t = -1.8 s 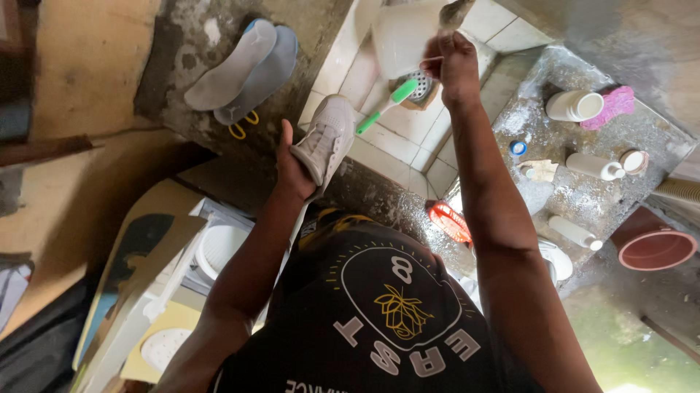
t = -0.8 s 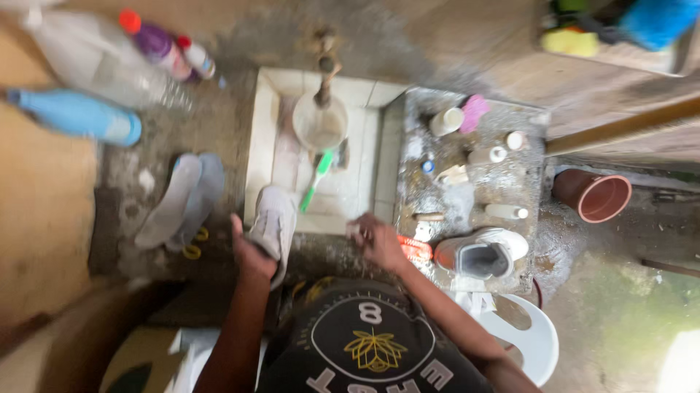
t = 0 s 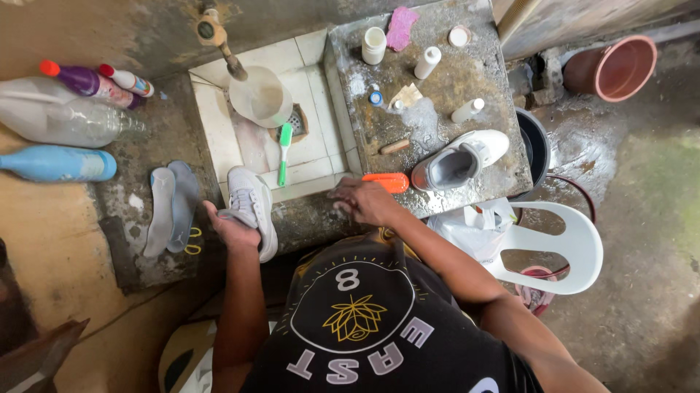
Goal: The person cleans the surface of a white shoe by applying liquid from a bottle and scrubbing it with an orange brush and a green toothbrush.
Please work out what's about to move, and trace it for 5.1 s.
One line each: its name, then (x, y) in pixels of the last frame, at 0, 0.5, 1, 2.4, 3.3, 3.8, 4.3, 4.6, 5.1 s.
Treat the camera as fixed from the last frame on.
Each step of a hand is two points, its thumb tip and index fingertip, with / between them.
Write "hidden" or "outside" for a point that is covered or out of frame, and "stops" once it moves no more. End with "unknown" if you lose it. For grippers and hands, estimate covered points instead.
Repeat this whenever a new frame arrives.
white sneaker: (250, 207) (259, 202) (268, 184) (327, 189) (322, 204) (322, 200) (339, 194) (347, 181) (358, 181)
white squeeze bottle: (427, 62) (427, 62) (439, 91) (143, 261) (242, 227) (287, 197) (314, 183) (315, 187) (344, 171)
left hand: (204, 203)/(236, 189) (211, 194)/(245, 178) (206, 203)/(261, 170) (260, 185)/(332, 171) (368, 244)/(375, 224) (359, 232)/(360, 197) (273, 182)/(339, 180) (275, 171)/(348, 168) (292, 170)/(371, 159)
right hand: (339, 207)/(331, 196) (437, 107)/(474, 94) (449, 82)/(463, 76) (367, 144)/(343, 132) (355, 167)/(339, 157) (390, 149)/(367, 144) (363, 164)/(345, 151) (355, 198)/(339, 183) (373, 187)/(356, 178)

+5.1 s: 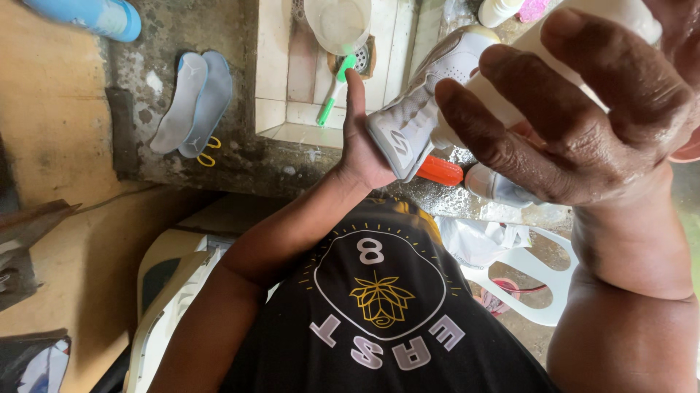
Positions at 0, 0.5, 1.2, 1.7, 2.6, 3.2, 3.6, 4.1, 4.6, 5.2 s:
white sneaker: (421, 109) (392, 105) (295, 140) (287, 109) (291, 101) (319, 103) (325, 100) (322, 95) (331, 86) (330, 52)
white squeeze bottle: (541, 68) (555, 48) (555, 55) (530, 42) stops
orange scrub brush: (439, 170) (439, 170) (439, 170) (413, 163) outside (294, 108) (295, 118) (282, 106) (270, 107) (298, 56)
left hand: (346, 75)/(445, 85) (311, 81)/(403, 85) (227, 144)/(288, 123) (220, 113)/(284, 91) (228, 104)/(288, 85) (252, 103)/(313, 95) (257, 95)/(319, 91) (251, 100)/(299, 116) (264, 101)/(316, 85) (256, 81)/(333, 66)
right hand: (475, 118)/(466, 98) (511, 74)/(552, 24) (537, 60)/(580, 34) (429, 169)/(431, 158) (321, 26)/(342, 12) (311, 113)/(320, 95) (316, 132)/(325, 116) (287, 136)/(295, 117) (299, 109)/(306, 92) (320, 88)/(335, 73)

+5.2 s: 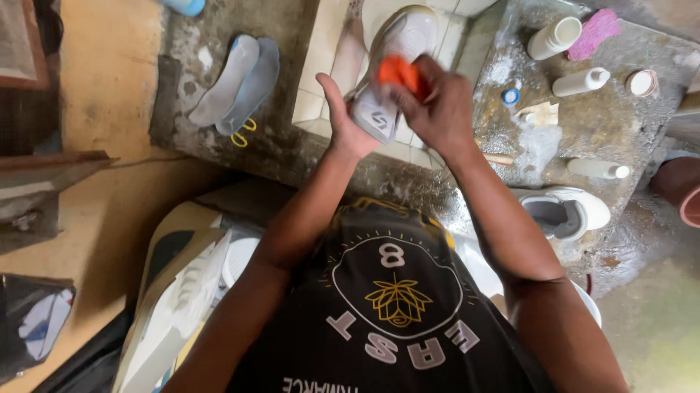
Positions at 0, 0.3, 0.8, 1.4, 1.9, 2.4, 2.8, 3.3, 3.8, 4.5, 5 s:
white sneaker: (394, 68) (386, 62) (403, 73) (368, 119) (366, 139) (381, 134) (374, 140) (391, 130) (378, 140) (379, 142) (383, 131)
orange scrub brush: (400, 74) (411, 98) (371, 116) (420, 106) (370, 125) (359, 160) (395, 139) (370, 153) (406, 116) (406, 114) (383, 139)
left hand: (316, 84)/(393, 81) (304, 77)/(384, 59) (323, 88)/(390, 97) (296, 124)/(362, 114) (332, 138)/(357, 129) (337, 129)/(366, 132) (347, 138)/(373, 128) (345, 130)/(363, 137) (347, 137)/(376, 132) stops
right hand: (381, 102)/(397, 89) (394, 109)/(407, 93) (374, 111)/(390, 98) (412, 119)/(415, 112) (369, 138)/(374, 126) (357, 174)/(359, 155) (392, 150)/(390, 131) (367, 167)/(374, 151) (395, 125)/(407, 111) (393, 124)/(409, 112) (381, 150)/(383, 135)

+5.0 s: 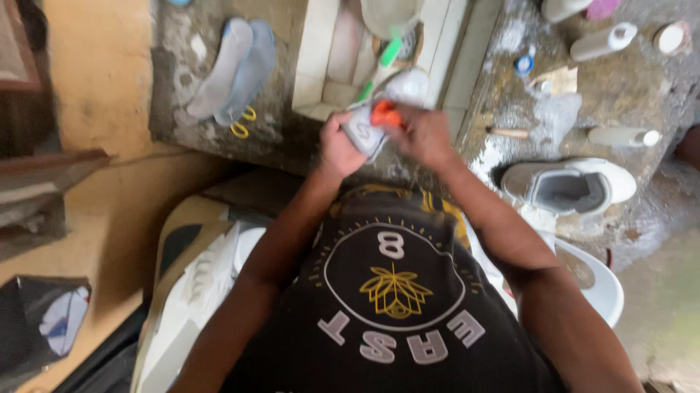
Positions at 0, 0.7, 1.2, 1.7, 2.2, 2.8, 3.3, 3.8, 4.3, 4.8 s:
white sneaker: (385, 106) (396, 103) (377, 106) (372, 106) (370, 117) (393, 102) (393, 103) (382, 111) (391, 104) (385, 108)
orange scrub brush: (385, 115) (376, 107) (378, 130) (383, 110) (388, 90) (373, 116) (373, 124) (401, 98) (377, 142) (423, 89)
left hand: (346, 114)/(377, 104) (354, 116)/(383, 105) (335, 109)/(366, 101) (335, 122)/(362, 103) (341, 127)/(367, 101) (378, 142)/(386, 128) (384, 154)/(393, 135) (350, 94)/(375, 90) (355, 95)/(384, 92) (348, 89)/(380, 90)

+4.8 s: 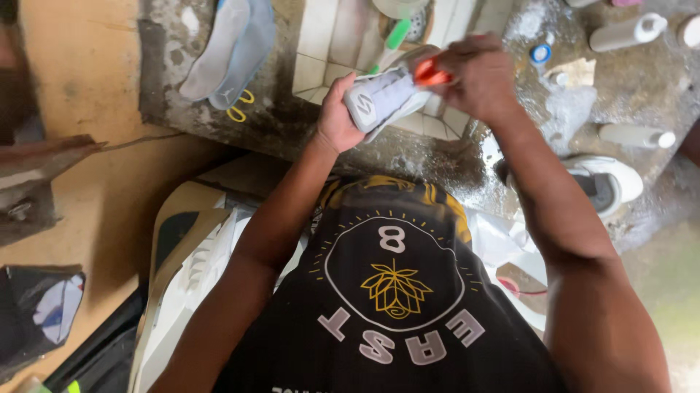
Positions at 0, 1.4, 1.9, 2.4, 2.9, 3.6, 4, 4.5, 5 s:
white sneaker: (389, 94) (389, 83) (385, 93) (393, 79) (387, 84) (390, 97) (394, 77) (385, 75) (386, 85)
orange scrub brush: (431, 74) (425, 17) (390, 63) (378, 76) outside (393, 64) (374, 91) (375, 86) hidden
left hand: (351, 73)/(385, 75) (348, 73)/(387, 69) (325, 67)/(384, 65) (326, 65)/(390, 65) (321, 69)/(386, 67) (332, 87)/(387, 85) (330, 82)/(382, 72) (316, 74)/(377, 75) (313, 76)/(385, 73)
right hand: (425, 97)/(427, 79) (408, 34)/(433, 29) (383, 77)/(396, 53) (379, 77)/(387, 58) (391, 6)/outside (384, 80)/(397, 62) (365, 94)/(382, 87) (377, 84)/(385, 67) outside

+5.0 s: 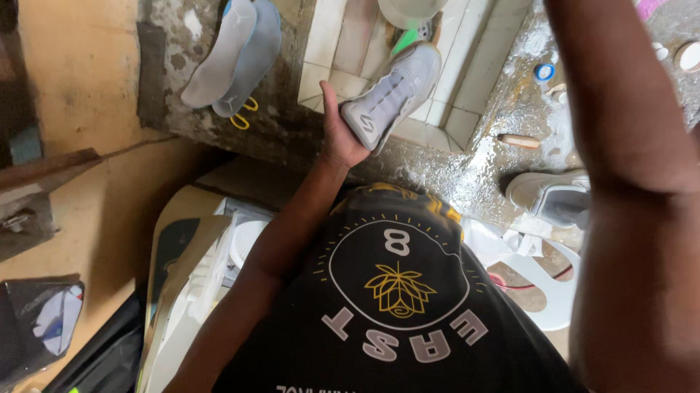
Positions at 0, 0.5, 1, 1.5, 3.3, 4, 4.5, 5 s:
white sneaker: (392, 96) (389, 100) (386, 94) (382, 91) (389, 83) (387, 85) (385, 65) (360, 44)
orange scrub brush: hidden hidden hidden hidden outside (397, 62) (351, 105) (382, 109)
left hand: (319, 84)/(391, 83) (320, 88)/(390, 86) (315, 84)/(385, 79) (311, 90)/(378, 82) (312, 82)/(382, 74) (346, 88)/(377, 76) (309, 68)/(363, 74) (283, 52)/(353, 29)
right hand: outside outside/(541, 3) (501, 3)/(511, 8) unknown

